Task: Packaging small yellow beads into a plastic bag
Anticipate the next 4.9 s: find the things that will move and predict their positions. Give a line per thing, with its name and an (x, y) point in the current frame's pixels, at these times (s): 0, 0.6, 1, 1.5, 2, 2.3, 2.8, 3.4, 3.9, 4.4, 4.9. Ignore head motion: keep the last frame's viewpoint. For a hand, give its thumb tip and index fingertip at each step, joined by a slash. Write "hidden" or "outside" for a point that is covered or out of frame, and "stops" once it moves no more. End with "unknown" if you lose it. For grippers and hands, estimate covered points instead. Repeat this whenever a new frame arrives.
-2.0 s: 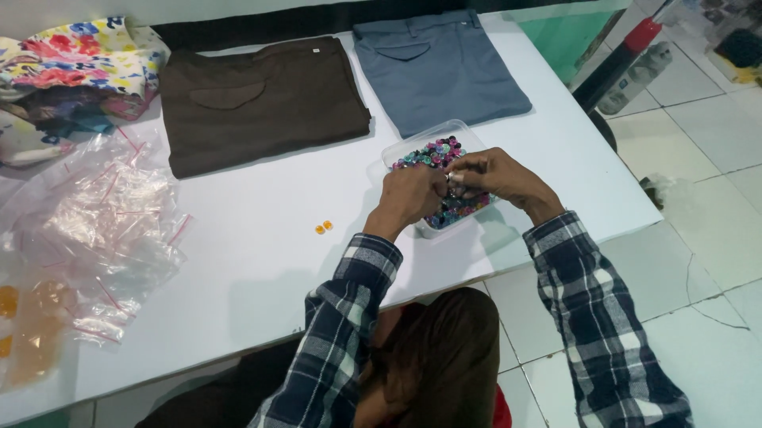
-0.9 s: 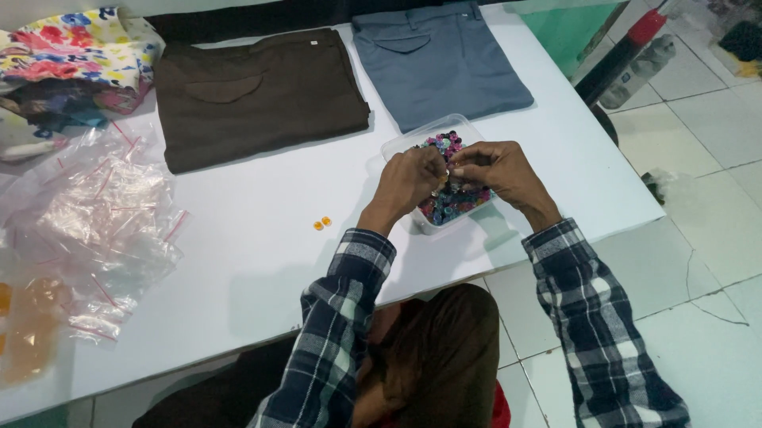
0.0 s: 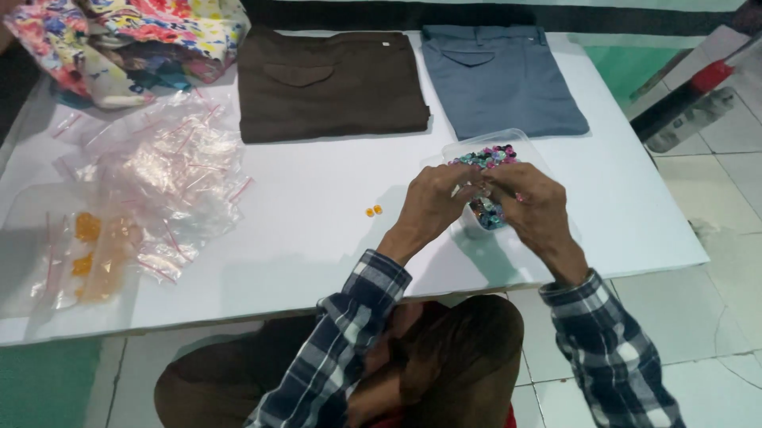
left hand: (477, 191)/(482, 176) (364, 224)/(367, 218) (363, 228)/(361, 207) (366, 225)/(365, 207) (437, 206)/(444, 195) (472, 196)/(488, 193) (466, 198)/(479, 194) (467, 186)/(478, 185) (474, 195)/(486, 193) (468, 200)/(484, 196) (468, 189)/(491, 170)
right hand: (487, 185)/(486, 172) (378, 221)/(379, 214) (377, 223)/(381, 201) (379, 221)/(383, 202) (486, 195)/(478, 185) (512, 220)/(486, 220) (513, 199)/(482, 192) (486, 198)/(476, 193) (538, 202)/(527, 200) (513, 210)/(503, 212) (494, 189)/(482, 180)

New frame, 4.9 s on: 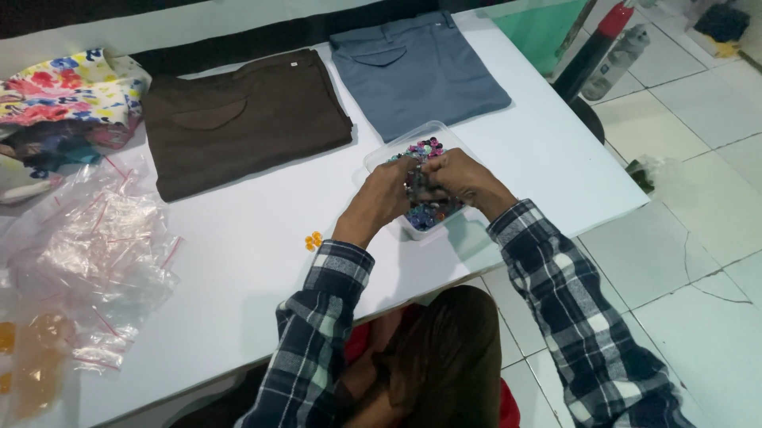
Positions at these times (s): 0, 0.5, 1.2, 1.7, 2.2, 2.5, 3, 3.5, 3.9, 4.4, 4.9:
left hand: (398, 192)/(416, 168) (408, 187)/(426, 175) (415, 193)/(423, 184) (415, 184)/(425, 176) (416, 180)/(424, 171) (416, 187)/(425, 173) (425, 189)/(428, 182) (414, 179)/(420, 175) (407, 175)/(415, 169) (406, 185)/(414, 166) (403, 190)/(414, 169)
right hand: (426, 185)/(414, 178) (448, 174)/(434, 171) (437, 191)/(431, 188) (442, 177)/(432, 172) (451, 205)/(446, 203) (437, 202)/(429, 196) (430, 184)/(425, 179) (451, 207)/(442, 209) (449, 209)/(444, 212) (439, 208)/(434, 213) (432, 203)/(417, 200)

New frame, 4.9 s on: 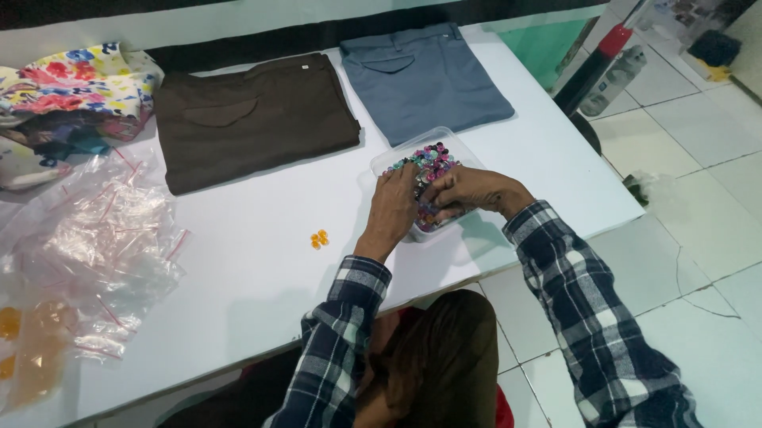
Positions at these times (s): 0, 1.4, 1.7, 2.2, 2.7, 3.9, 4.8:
left hand: (407, 194)/(418, 174) (421, 186)/(432, 176) (441, 202)/(440, 182) (428, 200)/(436, 190) (437, 193)/(441, 183) (317, 258)/(314, 245) (315, 257)/(312, 246)
right hand: (435, 208)/(420, 204) (441, 200)/(445, 209) (440, 184)/(440, 195) (437, 187)/(432, 198) (440, 184)/(434, 170) (326, 255)/(328, 236) (323, 254)/(326, 243)

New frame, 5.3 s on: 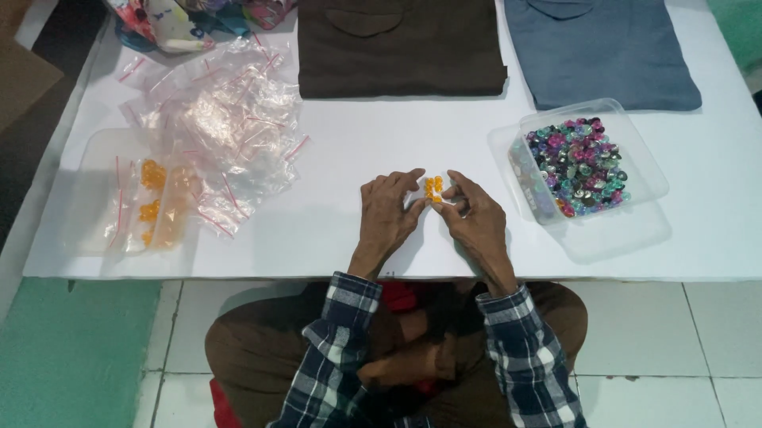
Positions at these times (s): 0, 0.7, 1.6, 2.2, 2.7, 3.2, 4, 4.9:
left hand: (426, 200)/(422, 175) (425, 202)/(428, 186) (420, 200)/(424, 179) (419, 200)/(422, 172) (419, 199)/(422, 170) (420, 201)/(420, 172) (511, 195)/(518, 178) (543, 196)/(551, 192)
right hand: (438, 204)/(451, 172) (440, 203)/(443, 177) (435, 204)/(442, 178) (433, 201)/(441, 176) (433, 200)/(442, 175) (436, 201)/(442, 178) (551, 191)/(555, 170) (579, 204)/(567, 195)

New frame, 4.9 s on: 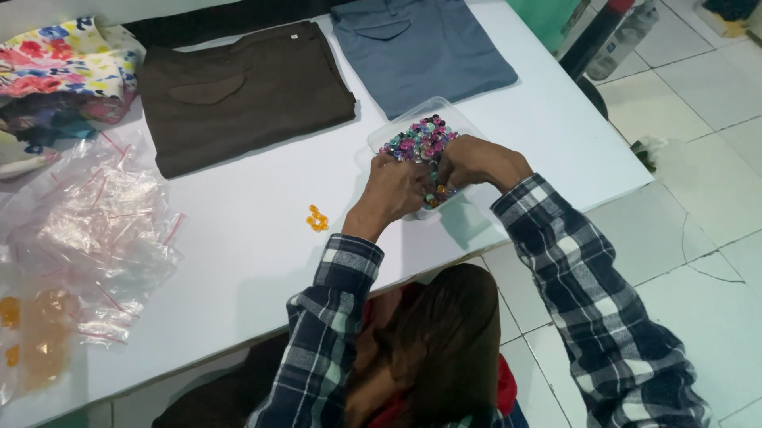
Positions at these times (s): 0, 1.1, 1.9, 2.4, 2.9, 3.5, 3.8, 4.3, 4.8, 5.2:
left hand: (418, 192)/(424, 185) (421, 198)/(424, 165) (421, 192)/(424, 166) (420, 189)/(426, 166) (425, 188)/(427, 168) (419, 174)/(430, 169) (415, 178)/(428, 170) (414, 178)/(424, 165) (413, 182)/(425, 164) (412, 179)/(420, 159)
right hand: (450, 188)/(442, 183) (455, 190)/(449, 189) (450, 155)/(445, 157) (440, 144)/(433, 151) (445, 159)/(436, 149) (453, 188)/(444, 182) (456, 180)/(455, 174) (445, 182)/(434, 186) (440, 183)/(433, 189) (423, 181)/(421, 184)

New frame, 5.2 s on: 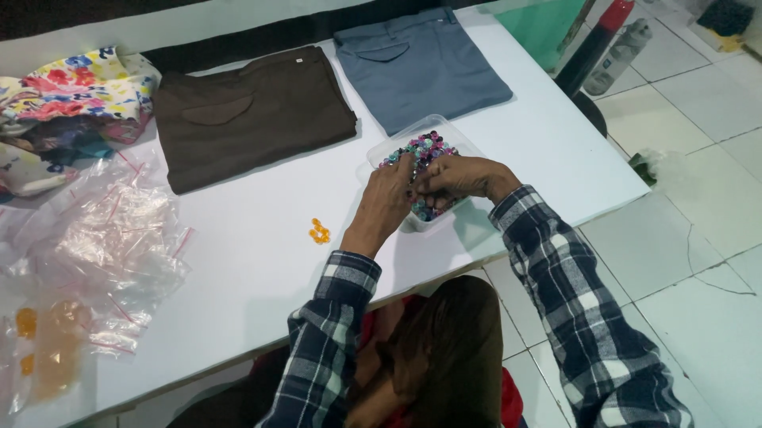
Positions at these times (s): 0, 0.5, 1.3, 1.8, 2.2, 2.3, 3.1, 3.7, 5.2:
left hand: (404, 191)/(412, 172) (401, 188)/(411, 159) (418, 185)/(418, 188) (424, 173)/(434, 161) (430, 171)/(432, 160) (430, 170)/(431, 158) (298, 254)/(300, 245) (305, 249)/(304, 229) (409, 193)/(419, 176)
right hand: (415, 193)/(414, 196) (417, 208)/(410, 206) (441, 193)/(432, 189) (446, 177)/(433, 158) (434, 174)/(436, 162) (433, 172)/(434, 161) (318, 252)/(321, 240) (313, 246)/(315, 218) (434, 182)/(421, 182)

